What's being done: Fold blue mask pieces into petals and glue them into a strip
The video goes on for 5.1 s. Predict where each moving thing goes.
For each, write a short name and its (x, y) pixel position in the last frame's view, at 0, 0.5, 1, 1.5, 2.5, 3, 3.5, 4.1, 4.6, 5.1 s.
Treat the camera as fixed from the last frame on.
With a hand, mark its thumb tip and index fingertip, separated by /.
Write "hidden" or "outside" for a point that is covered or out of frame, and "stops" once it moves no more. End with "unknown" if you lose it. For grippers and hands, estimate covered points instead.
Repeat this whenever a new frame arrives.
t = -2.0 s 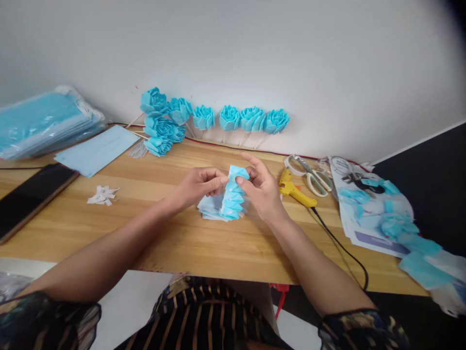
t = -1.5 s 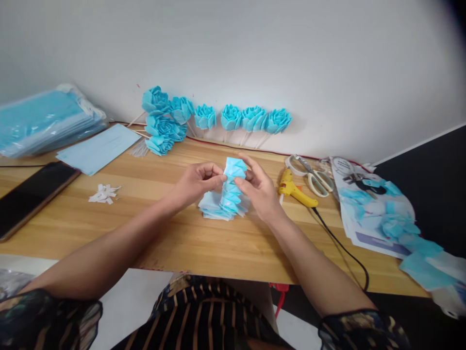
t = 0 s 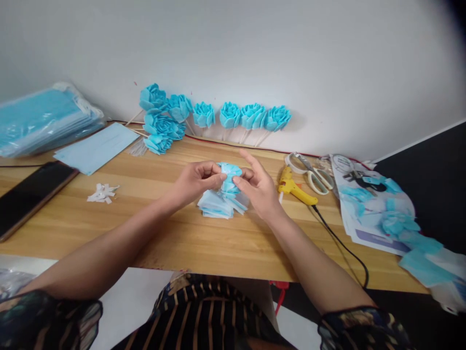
blue petal strip: (230, 179) (232, 181) (232, 177) (228, 170) stops

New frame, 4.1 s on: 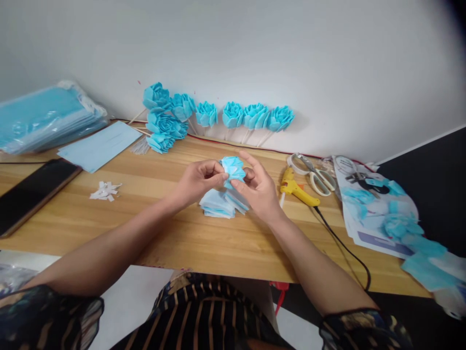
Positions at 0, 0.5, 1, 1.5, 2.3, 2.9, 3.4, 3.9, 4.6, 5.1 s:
blue petal strip: (233, 170) (229, 167) (231, 169) (237, 172) (228, 168) (204, 160) (206, 156) stops
left hand: (234, 177)/(221, 182) (230, 171)/(218, 178) (233, 174)/(222, 181) (233, 182)/(226, 188) (223, 161)/(226, 172) (206, 155)/(205, 157) (218, 163)/(220, 159) (234, 183)/(232, 185) (227, 183)/(225, 189) (232, 179)/(229, 183)
right hand: (230, 181)/(237, 152) (243, 172)/(241, 149) (240, 174)/(239, 151) (233, 178)/(241, 149) (234, 178)/(238, 151) (258, 172)/(256, 170) (242, 172)/(238, 170) (232, 181)/(235, 189) (231, 183)/(234, 192) (232, 180)/(235, 188)

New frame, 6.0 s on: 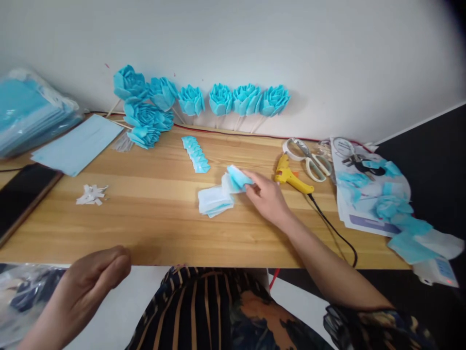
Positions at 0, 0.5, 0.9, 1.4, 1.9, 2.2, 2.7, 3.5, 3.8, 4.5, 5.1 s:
larger stack of mask pieces: (215, 200) (211, 200) (235, 161) (233, 166) (231, 168) (232, 167) (233, 176) (236, 173) (240, 177) (239, 177) (236, 170)
single blue and white mask piece: hidden hidden hidden hidden hidden hidden (234, 169) (252, 162) (254, 162) (266, 158) (285, 150)
left hand: (127, 258)/(113, 283) (144, 285)/(151, 274) (200, 253)/(210, 256) (226, 152)/(227, 159) (224, 165)/(228, 168) (221, 155)/(223, 155) (226, 168)/(229, 167) (230, 166)/(229, 146) (244, 197)/(247, 166) (230, 173)/(233, 179) (228, 178)/(235, 170)
right hand: (248, 186)/(236, 172) (221, 208)/(208, 194) (243, 173)/(234, 157) (250, 154)/(243, 152) (236, 158)/(232, 158) (242, 157)/(238, 158) (242, 159)/(237, 161) (251, 150)/(250, 149) (250, 153)/(249, 145) (262, 147)/(263, 137) (276, 138)/(282, 122)

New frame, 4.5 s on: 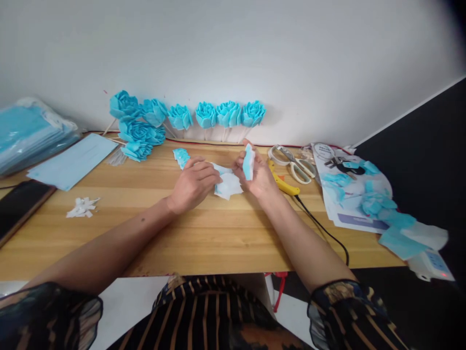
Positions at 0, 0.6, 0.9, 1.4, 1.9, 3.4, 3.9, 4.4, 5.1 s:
single blue and white mask piece: (248, 162) (264, 155) (257, 159) (223, 178) (204, 162) (211, 173) (208, 173) (210, 174) (207, 178)
left hand: (216, 178)/(220, 184) (217, 185)/(224, 177) (223, 191)/(232, 182) (221, 172)/(226, 174) (196, 161)/(201, 155) (211, 182)/(210, 171) (208, 181)/(205, 166) (204, 175)/(207, 172) (206, 179)/(206, 170)
right hand: (243, 153)/(244, 145) (255, 144)/(258, 130) (248, 152)/(247, 136) (222, 168)/(219, 153) (228, 169)/(217, 154) (222, 179)/(224, 171) (219, 186)/(219, 169) (219, 184)/(220, 183) (221, 184)/(215, 180)

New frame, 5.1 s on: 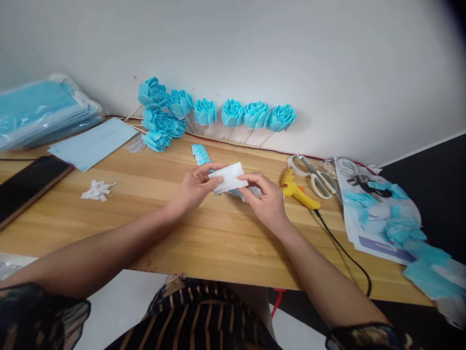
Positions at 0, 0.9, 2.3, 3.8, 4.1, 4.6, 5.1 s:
single blue and white mask piece: (228, 178) (227, 180) (241, 175) (224, 169) (223, 167) (228, 175) (231, 177)
left hand: (229, 179)/(228, 169) (232, 185)/(231, 170) (222, 167)/(220, 152) (225, 172)/(218, 186) (224, 171)/(216, 184) (230, 179)/(222, 194) (233, 182)/(223, 198)
right hand: (241, 187)/(236, 182) (240, 185)/(241, 179) (242, 186)/(243, 164) (262, 175)/(257, 190) (230, 216)/(230, 226) (245, 189)/(230, 182) (237, 192)/(233, 193)

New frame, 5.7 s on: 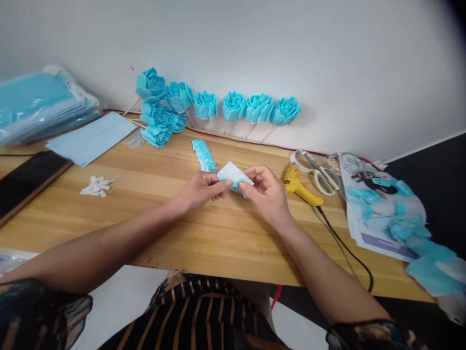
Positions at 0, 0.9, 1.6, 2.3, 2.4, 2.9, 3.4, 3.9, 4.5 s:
single blue and white mask piece: (233, 176) (237, 172) (239, 190) (235, 192) (235, 193) (233, 194) (237, 193) stops
left hand: (236, 183)/(223, 198) (234, 179)/(230, 179) (237, 192)/(227, 201) (236, 187)/(225, 201) (237, 188)/(226, 201) (234, 181)/(221, 200) (233, 185)/(227, 201) (234, 186)/(226, 201) (237, 189)/(235, 187)
right hand: (239, 183)/(242, 176) (237, 185)/(237, 166) (241, 183)/(242, 157) (246, 186)/(239, 190) (247, 186)/(239, 190) (246, 186)/(239, 191) (247, 185)/(244, 184) (245, 183)/(244, 170) (242, 188)/(242, 165)

